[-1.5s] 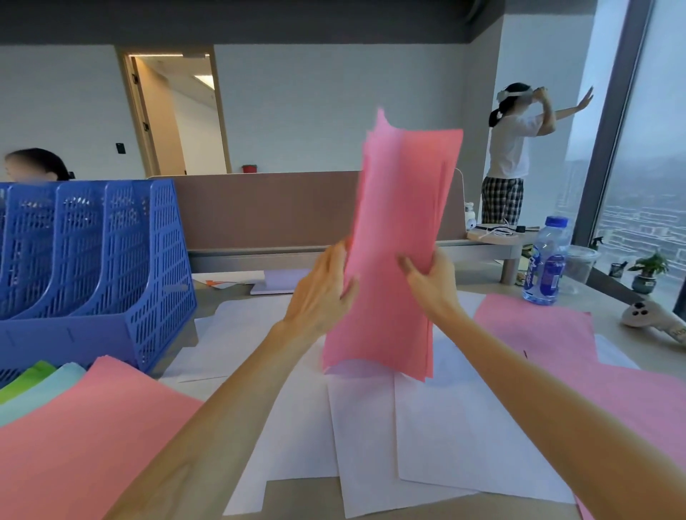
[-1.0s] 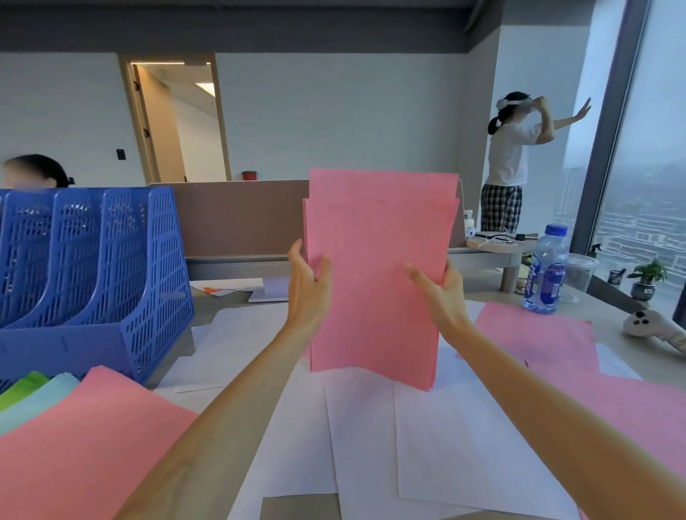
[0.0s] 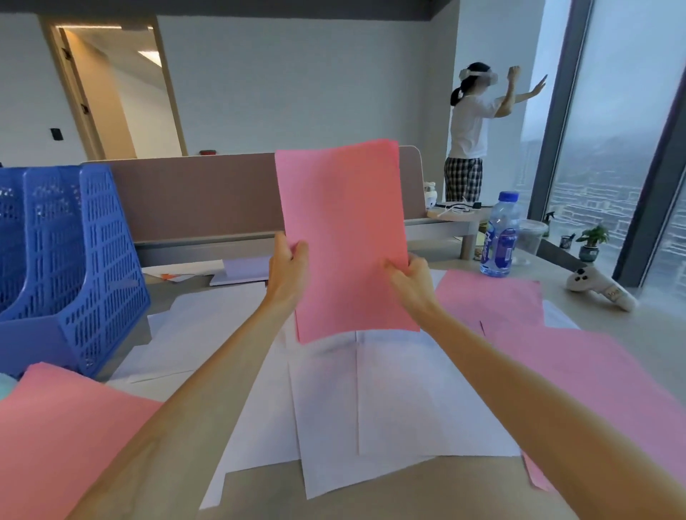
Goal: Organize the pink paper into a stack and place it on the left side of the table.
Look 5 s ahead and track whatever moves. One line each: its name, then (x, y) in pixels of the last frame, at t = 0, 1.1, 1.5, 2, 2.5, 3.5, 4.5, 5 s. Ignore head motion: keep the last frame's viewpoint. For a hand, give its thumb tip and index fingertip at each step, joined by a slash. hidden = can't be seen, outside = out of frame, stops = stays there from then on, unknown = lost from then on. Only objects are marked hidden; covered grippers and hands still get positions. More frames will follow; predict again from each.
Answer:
stack of pink paper: (347, 244) (596, 399) (585, 330) (523, 294) (493, 303) (478, 283) (389, 233) (379, 250)
left hand: (301, 242)/(300, 243) (536, 359)/(520, 350) (525, 323)/(518, 323) (464, 289)/(468, 297) (435, 285)/(436, 286) (445, 264)/(446, 254) (342, 212)/(345, 206) (335, 216)/(329, 216)
right hand: (385, 265)/(385, 273) (662, 392)/(657, 387) (675, 341)/(661, 325) (571, 299)/(571, 292) (534, 301)/(527, 297) (517, 281)/(524, 289) (419, 207)/(420, 225) (404, 249)/(407, 237)

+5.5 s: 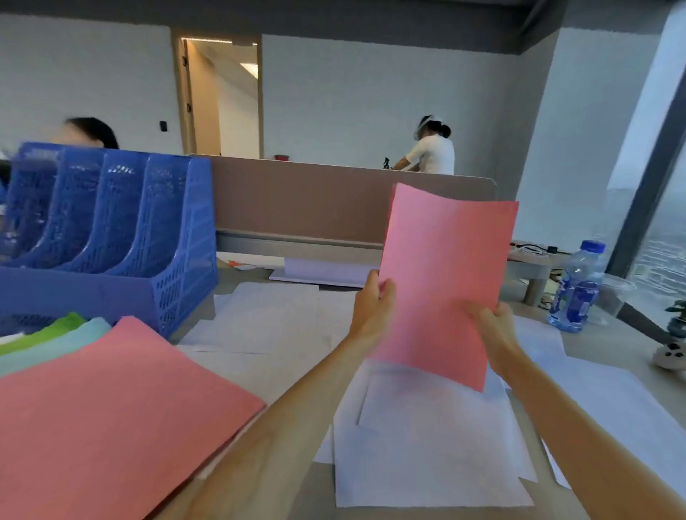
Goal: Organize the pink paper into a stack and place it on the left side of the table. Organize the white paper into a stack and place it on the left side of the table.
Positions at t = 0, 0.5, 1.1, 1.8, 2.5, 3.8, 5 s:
stack of pink paper: (442, 284) (224, 326) (109, 421) (115, 440) (66, 420) stops
stack of white paper: (295, 348) (295, 348) (295, 348) (295, 348) (310, 361) (354, 393) (383, 402)
left hand: (388, 283)/(390, 291) (134, 330)/(130, 338) outside (48, 384)/(52, 384) (246, 334)/(248, 336) (293, 355)/(303, 343) (333, 363)/(317, 341)
right hand: (461, 306)/(456, 304) (274, 317)/(264, 321) (152, 371)/(153, 360) (235, 364)/(232, 345) (329, 356)/(324, 329) (370, 359)/(380, 326) (374, 347)/(387, 347)

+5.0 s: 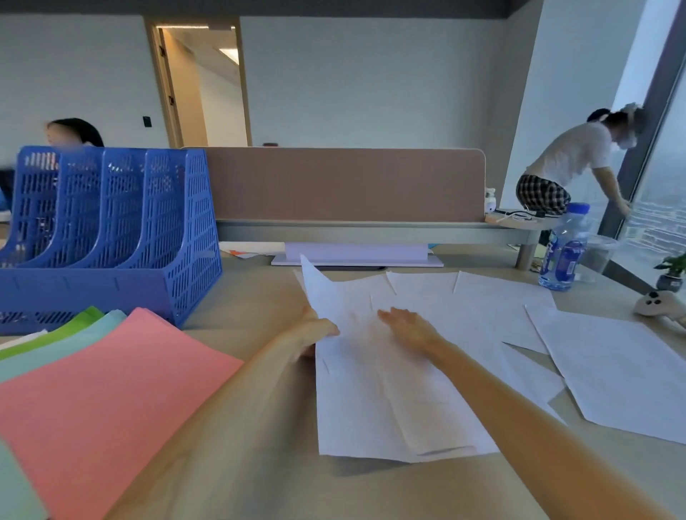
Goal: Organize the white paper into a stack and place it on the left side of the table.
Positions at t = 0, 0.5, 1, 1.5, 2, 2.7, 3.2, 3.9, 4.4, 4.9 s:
stack of white paper: (391, 370) (396, 369) (371, 351) (316, 303) (324, 303) (357, 221) (359, 232) (349, 277) (337, 249) outside
left hand: (343, 331)/(326, 314) (354, 323)/(326, 314) (324, 320)/(318, 295) (274, 282)/(269, 253) (286, 267)/(280, 243) (312, 208)/(276, 182) (320, 191)/(260, 140) (302, 235)/(300, 233) (291, 265)/(292, 252) outside
right hand: (379, 315)/(392, 315) (402, 321)/(423, 321) (430, 326)/(428, 339) (416, 310)/(430, 319) (365, 272)/(361, 265) (381, 236)/(395, 222) (378, 243)/(388, 237) (372, 263)/(374, 255) (370, 275)/(365, 273) (91, 328)/(78, 321)

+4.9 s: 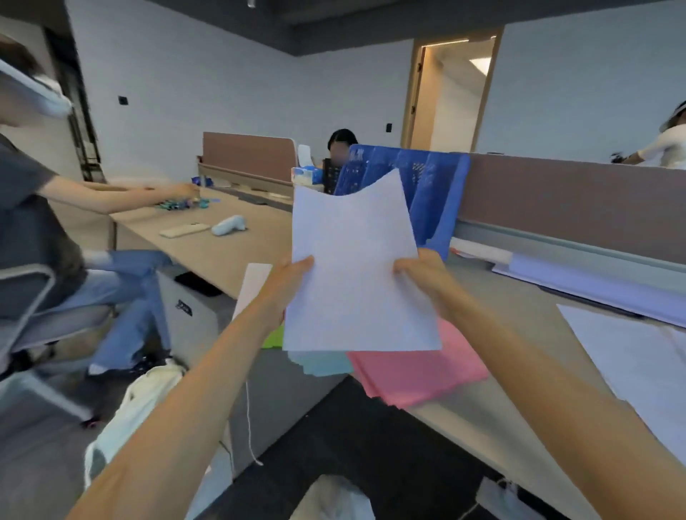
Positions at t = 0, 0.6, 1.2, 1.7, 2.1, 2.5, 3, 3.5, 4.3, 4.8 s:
stack of pink paper: (418, 367) (418, 367) (418, 367) (400, 366) (411, 365) (415, 323) (394, 325) stops
stack of white paper: (356, 273) (165, 308) (170, 292) (253, 296) (296, 303) (261, 305) (252, 304) stops
stack of white paper: (638, 359) (638, 359) (638, 359) (638, 359) (638, 359) (638, 359) (638, 359) (638, 359) outside outside
green paper sheets: (273, 339) (273, 339) (287, 287) (320, 290) (326, 281) (290, 290) (275, 312) stops
light blue paper sheets: (322, 362) (322, 362) (325, 328) (365, 329) (371, 332) (341, 331) (377, 273) stops
left hand: (314, 258)/(321, 260) (107, 302)/(123, 303) (112, 284)/(127, 285) (205, 284)/(207, 287) (258, 289)/(259, 292) (244, 290)/(240, 287) (210, 264)/(224, 255) (460, 286)/(473, 281) (655, 368)/(642, 353) (647, 379)/(641, 378)
right hand: (398, 269)/(389, 262) (229, 320)/(276, 290) (280, 302)/(288, 287) (315, 268)/(314, 267) (328, 260)/(327, 261) (276, 300)/(276, 293) (264, 254)/(257, 237) (509, 297)/(496, 271) outside outside

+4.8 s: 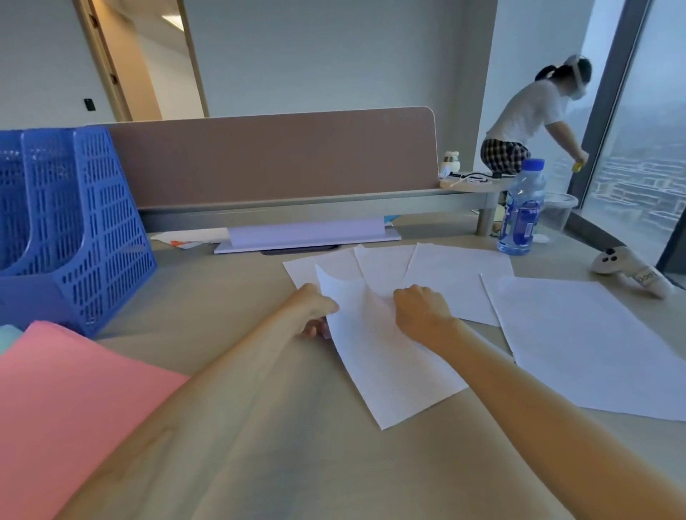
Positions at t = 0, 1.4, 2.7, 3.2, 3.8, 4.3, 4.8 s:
stack of white paper: (402, 327) (390, 296) (339, 188) (324, 226) (137, 272) outside hidden
left hand: (331, 311)/(330, 311) (367, 300)/(321, 281) (282, 170)/(284, 173) (278, 198)/(277, 200) (65, 278)/(73, 279) outside unknown
right hand: (409, 301)/(403, 298) (455, 291)/(477, 292) (375, 183)/(380, 178) (364, 209)/(363, 216) (219, 266)/(208, 265) outside outside

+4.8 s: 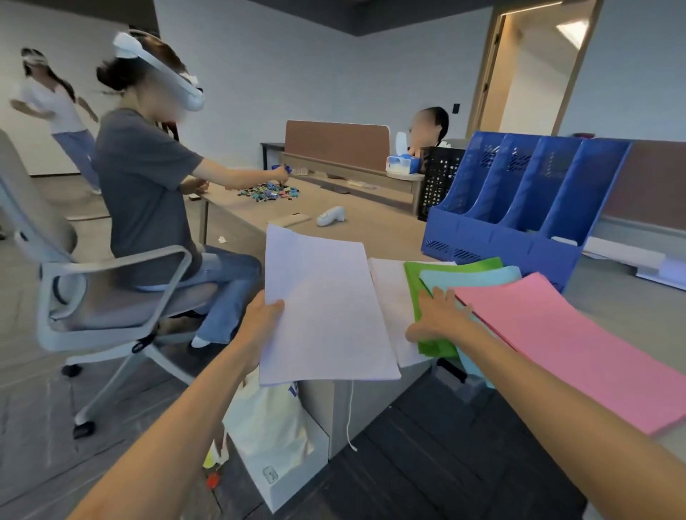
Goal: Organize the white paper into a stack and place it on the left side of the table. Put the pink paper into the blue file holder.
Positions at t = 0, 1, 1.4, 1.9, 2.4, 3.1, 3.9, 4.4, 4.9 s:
stack of pink paper: (573, 343) (609, 389) (590, 387) (561, 356) (571, 351) (574, 305) (585, 251) (555, 244) (507, 206)
stack of white paper: (324, 308) (435, 305) (441, 304) (429, 297) stops
green paper sheets: (423, 300) (490, 278) (492, 283) (505, 305) stops
light blue paper sheets: (466, 284) (555, 330) (544, 332) (505, 351) stops
left hand: (281, 303)/(287, 291) (383, 289)/(390, 288) (405, 288)/(389, 282) (432, 280)/(437, 274) (501, 306)/(500, 299) (520, 266)/(524, 247) (510, 228)/(506, 236) (493, 236)/(489, 245) (481, 211)/(479, 211)
right hand: (413, 335)/(424, 291) (497, 250)/(496, 251) (487, 261)/(483, 260) (532, 291)/(523, 290) (568, 331)/(578, 329) (600, 271)/(582, 279) (606, 256)/(618, 241) (575, 262)/(579, 259) (531, 237)/(531, 251)

